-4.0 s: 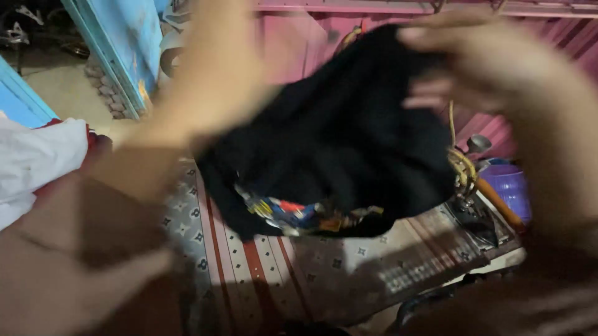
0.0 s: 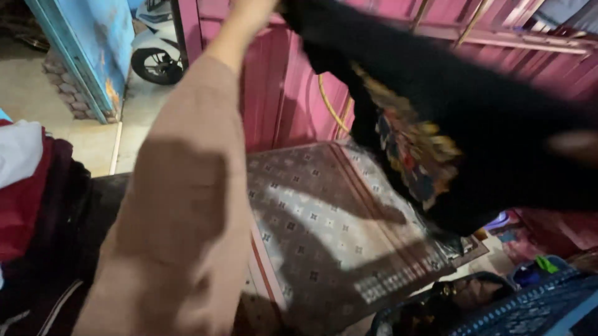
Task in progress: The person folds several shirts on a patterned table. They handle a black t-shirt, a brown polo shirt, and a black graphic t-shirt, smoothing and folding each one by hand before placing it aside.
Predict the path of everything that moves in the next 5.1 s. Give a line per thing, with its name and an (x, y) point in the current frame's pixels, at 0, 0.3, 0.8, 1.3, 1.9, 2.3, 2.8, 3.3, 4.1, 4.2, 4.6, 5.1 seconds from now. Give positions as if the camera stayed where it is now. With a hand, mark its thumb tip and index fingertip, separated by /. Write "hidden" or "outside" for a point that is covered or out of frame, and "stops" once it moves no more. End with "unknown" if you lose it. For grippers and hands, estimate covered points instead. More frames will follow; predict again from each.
black t-shirt with colorful graffiti print: (435, 121) (262, 189) (242, 228) (257, 233) (247, 223) (250, 224) (251, 233) (241, 235) (230, 238) (234, 235) (238, 233) (259, 230)
right hand: (466, 194)/(452, 178) (221, 321)/(233, 296) (342, 235)/(349, 227) (402, 223)/(396, 220) (396, 207)/(390, 207) (381, 215)/(383, 211) (375, 217)/(380, 214) (347, 211)/(350, 211) (238, 244)/(230, 244) (250, 250)/(241, 255) (287, 208)/(281, 206) (322, 164)/(319, 155)

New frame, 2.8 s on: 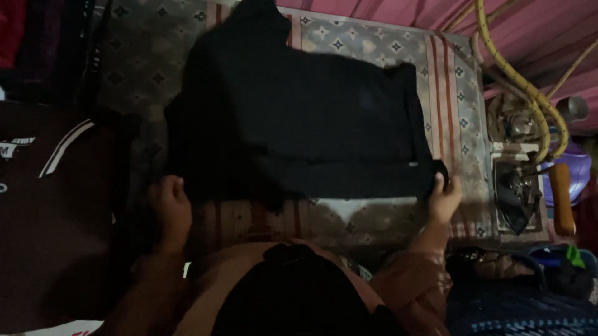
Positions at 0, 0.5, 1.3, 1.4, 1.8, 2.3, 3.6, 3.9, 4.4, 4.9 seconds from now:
black t-shirt with colorful graffiti print: (299, 121) (290, 124) (277, 123) (282, 120) (287, 119) (306, 118) (300, 151) stops
left hand: (179, 179)/(181, 182) (182, 196)/(155, 188) (208, 173)/(207, 171) (203, 173)/(203, 172) (182, 118)/(174, 104) (207, 71)/(186, 65) (195, 86)/(182, 87) (195, 97)/(186, 92) (228, 102)/(212, 89) (249, 128)/(244, 100)
right hand: (443, 172)/(449, 170) (423, 155)/(426, 158) (287, 141)/(280, 138) (296, 150)/(286, 153) (356, 115)/(351, 109) (421, 72)/(426, 56) (430, 122)/(437, 123) (436, 123)/(440, 127) (408, 144)/(427, 141) (407, 146)/(421, 137)

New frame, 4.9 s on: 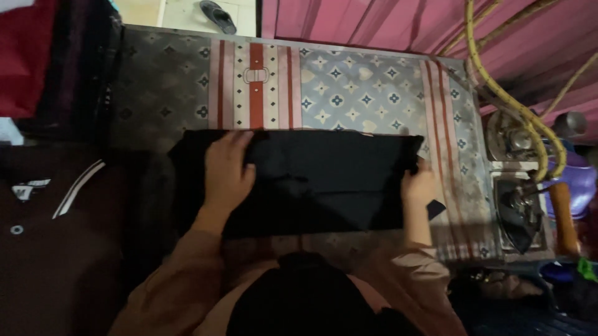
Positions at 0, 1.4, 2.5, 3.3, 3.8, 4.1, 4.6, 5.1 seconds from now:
black t-shirt with colorful graffiti print: (304, 182) (312, 192) (287, 177) (315, 196) (306, 183) (304, 182) (307, 178) (306, 191)
left hand: (251, 167)/(246, 140) (316, 148)/(314, 135) (268, 134)/(256, 128) (271, 124)/(273, 133) (253, 204)/(243, 203) (253, 198)/(246, 199) (315, 166)/(324, 146) (284, 131)/(273, 130)
right hand: (407, 173)/(419, 163) (392, 174)/(399, 171) (271, 233)/(265, 219) (383, 192)/(384, 187) (342, 228)/(342, 234) (339, 226)/(342, 230) (318, 167)/(326, 145) (363, 159)/(365, 165)

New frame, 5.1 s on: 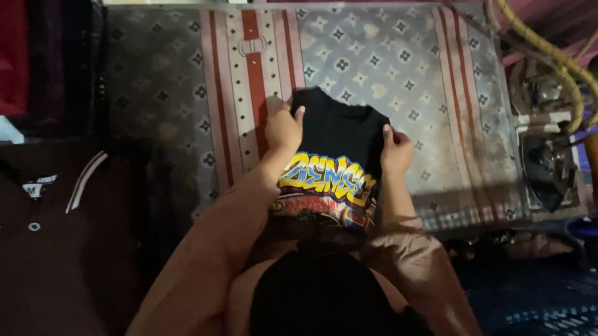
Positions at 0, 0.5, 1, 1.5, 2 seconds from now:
black t-shirt with colorful graffiti print: (330, 168) (329, 167) (312, 171) outside (25, 259)
left hand: (299, 104)/(288, 105) (286, 165)/(267, 158) (241, 223)/(231, 219) outside outside
right hand: (391, 126)/(393, 132) (379, 154)/(390, 162) (371, 138)/(363, 139) (112, 164)/(114, 159) (87, 228)/(68, 203)

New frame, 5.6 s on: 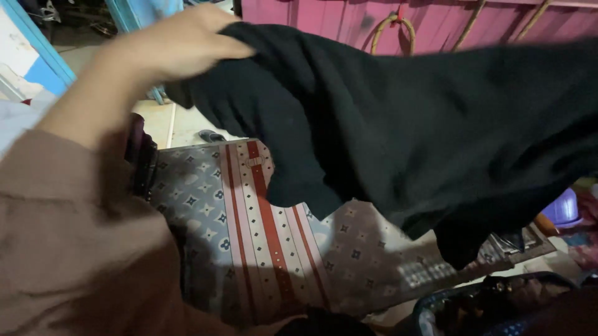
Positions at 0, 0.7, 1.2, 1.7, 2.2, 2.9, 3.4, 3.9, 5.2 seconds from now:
plain black shirt: (392, 131) (349, 216) (340, 235) (336, 239) (305, 206) (307, 224) (308, 223) (308, 228) (296, 241)
left hand: (246, 60)/(252, 54) (326, 204)/(312, 185) (313, 231)/(295, 219) (276, 222)/(282, 222) (246, 188)/(249, 173) (251, 226)/(255, 199) (262, 218)/(257, 208) (265, 211)/(263, 210) (300, 193)/(294, 184)
right hand: (486, 133)/(458, 59) (396, 196)/(404, 191) (323, 190)/(337, 175) (336, 192)/(342, 186) (401, 168)/(382, 174) (339, 191)/(331, 179) (332, 174)/(336, 169) (344, 172)/(345, 169) (344, 215)/(338, 201)

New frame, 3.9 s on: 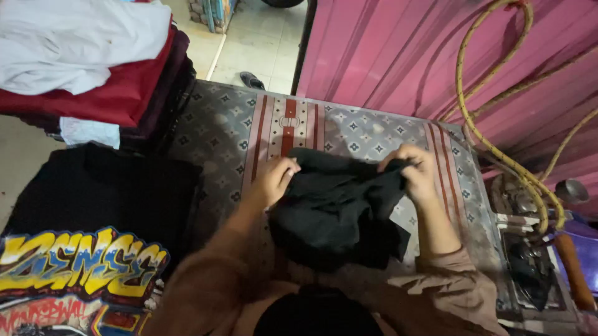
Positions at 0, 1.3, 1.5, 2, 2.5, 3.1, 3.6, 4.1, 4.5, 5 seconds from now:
plain black shirt: (336, 207) (337, 228) (338, 236) (331, 249) (333, 245) (330, 245) (325, 245) (322, 242) stops
left hand: (296, 172)/(294, 170) (361, 177)/(356, 163) (372, 181)/(363, 171) (366, 221)/(364, 211) (360, 215)/(358, 208) (354, 227)/(356, 221) (356, 216)/(357, 206) (368, 223)/(372, 209) (362, 216)/(366, 205) (370, 215)/(361, 198)
right hand: (401, 164)/(403, 160) (402, 220)/(404, 203) (384, 220)/(382, 209) (377, 222)/(387, 213) (365, 221)/(376, 213) (358, 230)/(368, 222) (361, 220)/(370, 215) (368, 221)/(377, 218) stops

